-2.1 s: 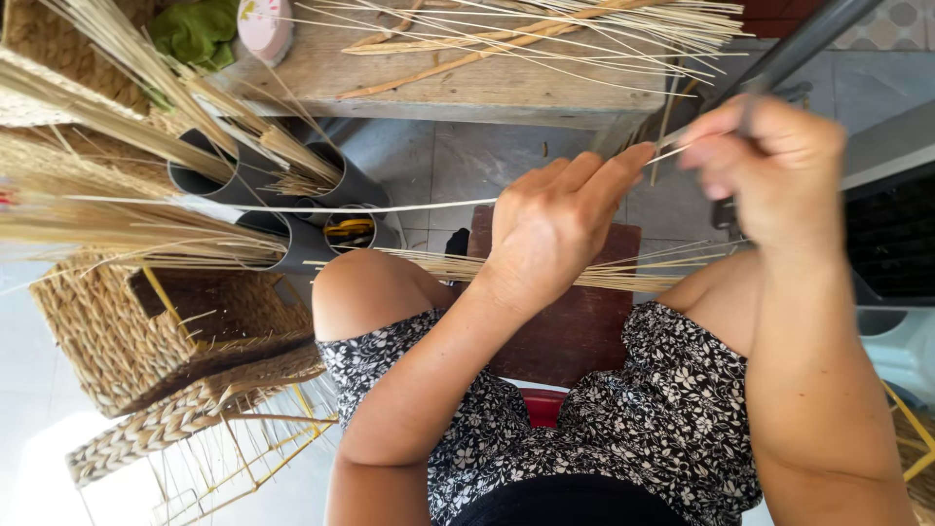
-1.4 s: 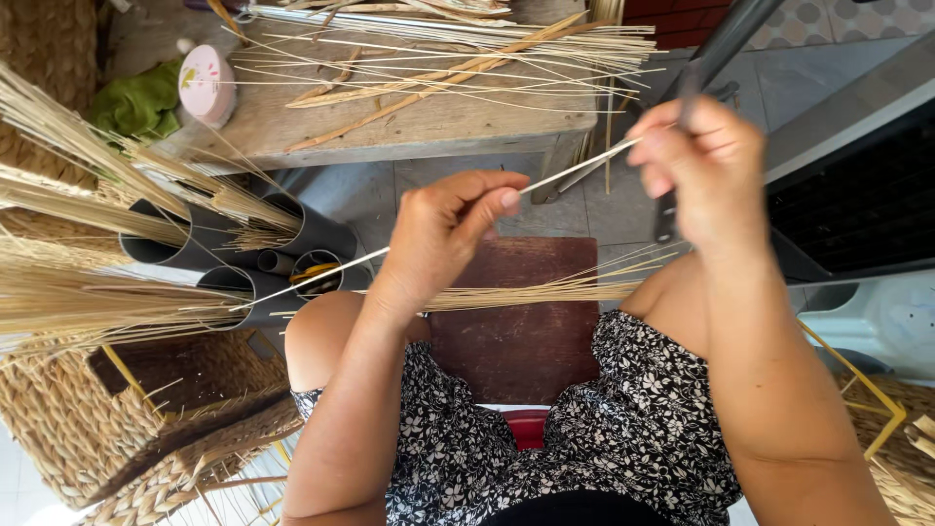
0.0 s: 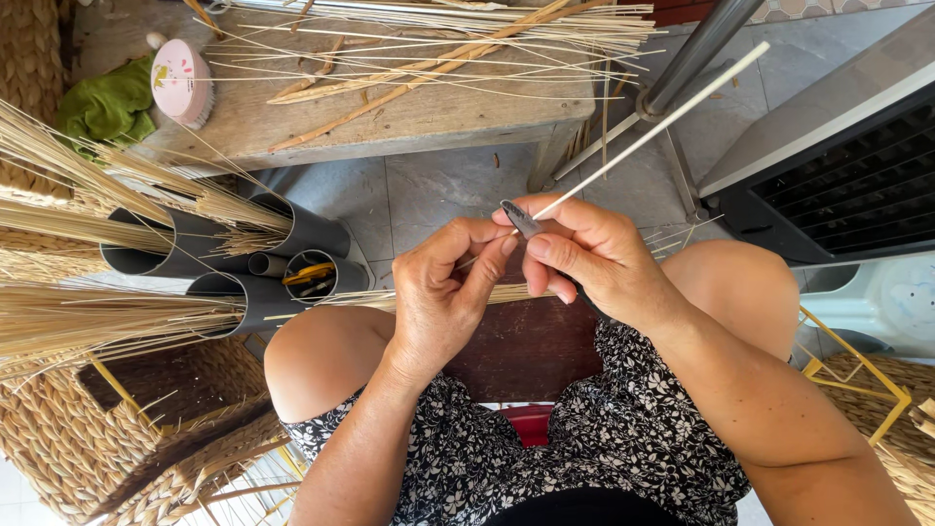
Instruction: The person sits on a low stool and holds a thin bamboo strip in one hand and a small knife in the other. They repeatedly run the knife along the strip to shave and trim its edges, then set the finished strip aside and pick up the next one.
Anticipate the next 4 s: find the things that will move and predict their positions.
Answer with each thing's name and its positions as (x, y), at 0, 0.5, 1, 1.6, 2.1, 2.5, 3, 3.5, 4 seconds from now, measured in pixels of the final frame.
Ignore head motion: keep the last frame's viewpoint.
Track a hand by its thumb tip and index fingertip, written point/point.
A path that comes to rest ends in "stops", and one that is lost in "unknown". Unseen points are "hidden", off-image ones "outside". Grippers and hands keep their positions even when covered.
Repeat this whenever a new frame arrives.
thin bamboo strip: (504, 238) (489, 241) (461, 241) (459, 206) (460, 209) (464, 227) (499, 230) stops
small black-handled knife: (549, 251) (550, 242) (631, 190) (595, 222) (535, 216) (623, 180) (548, 251) (585, 226) (632, 187)
left hand: (510, 240)/(505, 235) (484, 249)/(482, 246) (457, 246)/(454, 242) (454, 214)/(453, 212) (454, 216)/(452, 214) (461, 232)/(459, 230) (496, 237)/(494, 233) (490, 238)/(490, 236) (488, 231)/(488, 229)
right hand: (537, 238)/(506, 214) (539, 226)/(506, 206) (625, 149)/(589, 128) (574, 173)/(550, 122) (517, 191)/(486, 172) (618, 144)/(596, 121) (531, 228)/(503, 209) (569, 197)/(540, 177) (632, 152)/(607, 128)

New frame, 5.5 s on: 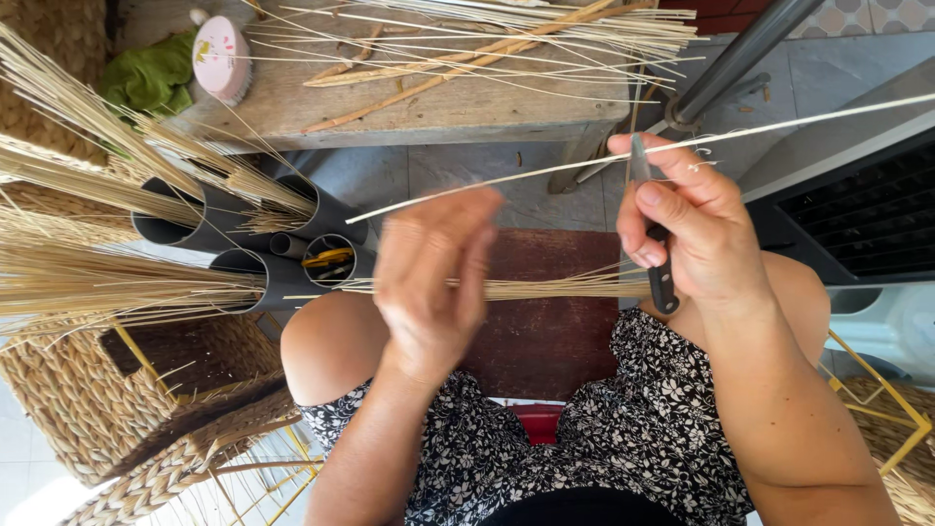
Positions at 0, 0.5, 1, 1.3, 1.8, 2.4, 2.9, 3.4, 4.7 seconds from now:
thin bamboo strip: (657, 149) (587, 177) (596, 173) (640, 157) (610, 162) (573, 184) (592, 188) (546, 212) (541, 203)
small black-handled knife: (650, 222) (626, 233) (599, 249) (705, 192) (600, 237) (578, 258) (583, 258) (563, 265) (577, 236)
left hand: (485, 225)/(484, 198) (509, 235)/(512, 231) (517, 236)/(514, 234) (532, 235)/(529, 227) (535, 224)/(537, 214) (522, 231)/(528, 237) (519, 229)/(518, 219) (514, 236)/(520, 224) (495, 244)/(498, 239)
right hand: (649, 189)/(623, 144) (613, 200)/(585, 163) (578, 219)/(549, 191) (704, 142)/(676, 107) (582, 219)/(555, 185) (557, 234)/(528, 213) (562, 236)/(539, 204) (553, 242)/(538, 219) (563, 208)/(548, 188)

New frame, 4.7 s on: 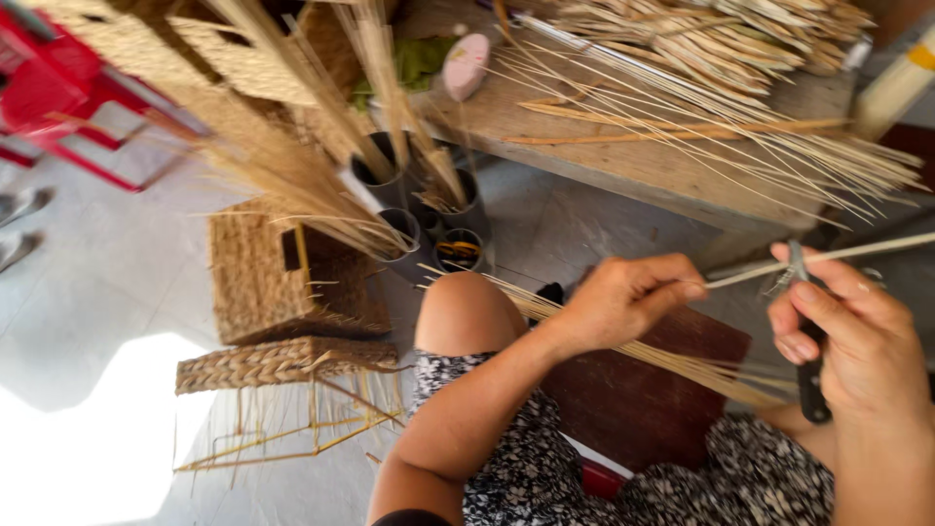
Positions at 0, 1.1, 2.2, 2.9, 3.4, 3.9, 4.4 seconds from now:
thin bamboo strip: (782, 266) (817, 301) (844, 319) (798, 278) (817, 299) (806, 298) (816, 312)
small black-handled knife: (806, 330) (764, 363) (868, 372) (746, 366) (870, 374) (748, 376) (756, 371)
left hand: (697, 292)/(699, 289) (723, 327)/(728, 323) (705, 333)/(705, 329) (713, 315)/(714, 307) (691, 320)/(697, 319) (706, 327)/(710, 320) (710, 329)/(710, 331)
right hand: (802, 286)/(782, 255) (759, 337)/(741, 304) (877, 339)/(855, 304) (728, 348)/(744, 301) (892, 332)/(913, 304) (735, 359)/(728, 308) (749, 348)/(728, 315)

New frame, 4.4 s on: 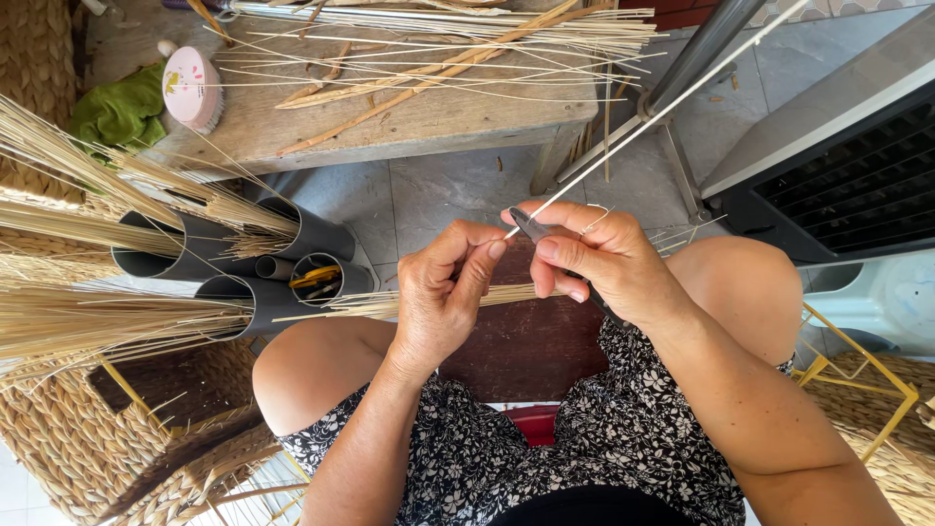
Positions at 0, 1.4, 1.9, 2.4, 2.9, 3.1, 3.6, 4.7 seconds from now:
thin bamboo strip: (587, 172) (649, 151) (662, 103) (644, 109) (624, 154) (602, 149) (624, 152) (570, 139)
small black-handled knife: (565, 263) (688, 203) (651, 224) (614, 214) (634, 214) (680, 186) (607, 223) (620, 224)
left hand: (500, 243)/(503, 245) (514, 220)/(516, 222) (527, 145)/(531, 128) (568, 176)/(576, 162) (545, 202)/(554, 212) (520, 201)/(529, 212) (548, 200)/(556, 211) (504, 196)/(516, 191)
right hand: (548, 242)/(516, 217) (683, 166)/(659, 126) (635, 196)/(612, 134) (597, 190)/(577, 147) (627, 182)/(596, 156) (684, 144)/(655, 104) (592, 200)/(565, 173) (614, 195)/(594, 152)

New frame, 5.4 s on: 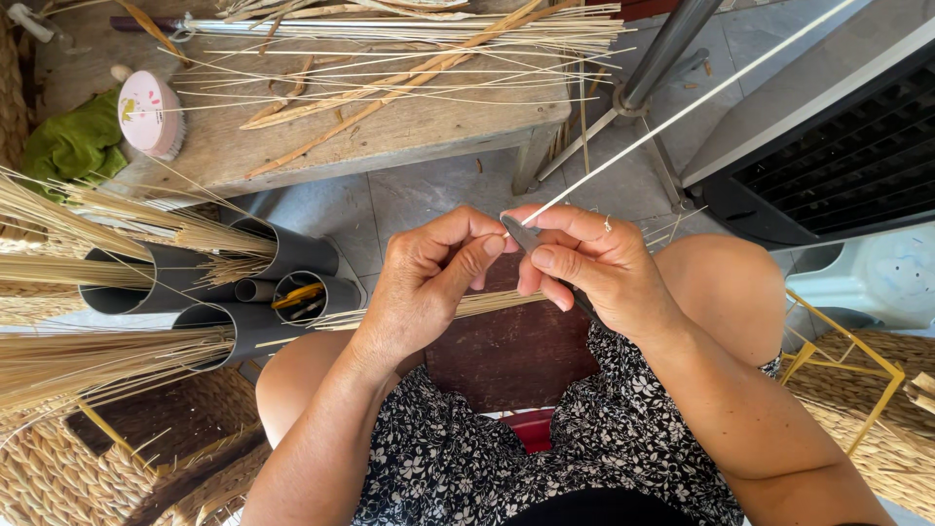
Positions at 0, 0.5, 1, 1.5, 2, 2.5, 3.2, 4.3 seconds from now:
thin bamboo strip: (558, 197) (548, 203) (494, 226) (482, 232) (457, 248) (465, 233) (468, 228) (507, 235)
small black-handled knife: (552, 270) (603, 239) (680, 199) (620, 230) (677, 204) (591, 253) (610, 251) (603, 247)
left hand: (502, 242)/(512, 248) (484, 251)/(494, 258) (448, 256)/(459, 261) (492, 235)/(500, 233) (464, 246)/(472, 245) (476, 232)/(482, 233) (466, 232)/(480, 225) (479, 252)/(489, 257)
right hand: (541, 252)/(517, 221) (595, 211)/(578, 177) (689, 161)/(675, 121) (608, 198)/(589, 163) (680, 162)/(666, 124) (564, 226)/(551, 165) (596, 209)/(585, 151) (594, 207)/(570, 177)

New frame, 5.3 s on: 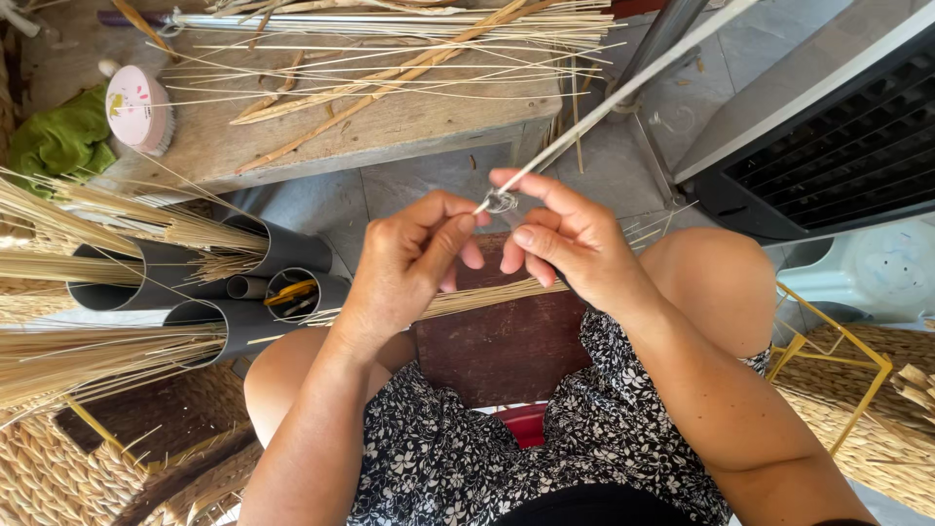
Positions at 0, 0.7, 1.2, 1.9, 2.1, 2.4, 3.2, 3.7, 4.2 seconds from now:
thin bamboo strip: (514, 178) (468, 170) (513, 181) (506, 202) (463, 175) (527, 184) (387, 165) (336, 202) (310, 161)
small black-handled knife: (552, 260) (697, 175) (592, 213) (626, 201) (711, 173) (583, 232) (653, 192) (568, 216) (517, 300)
left hand: (469, 221)/(482, 222) (418, 216)/(429, 219) (459, 215)/(462, 205) (442, 237)/(448, 239) (407, 214)/(407, 217) (469, 218)/(469, 212) (216, 214)/(209, 216) (362, 222)/(372, 202) (318, 166)/(332, 133)
right hand: (520, 232)/(500, 180) (729, 106)/(745, 53) (576, 175)/(562, 142) (632, 160)/(619, 130) (751, 99)/(745, 63) (581, 200)/(561, 164) (678, 118)/(674, 105) (571, 142)/(563, 128) (483, 274)/(448, 257)

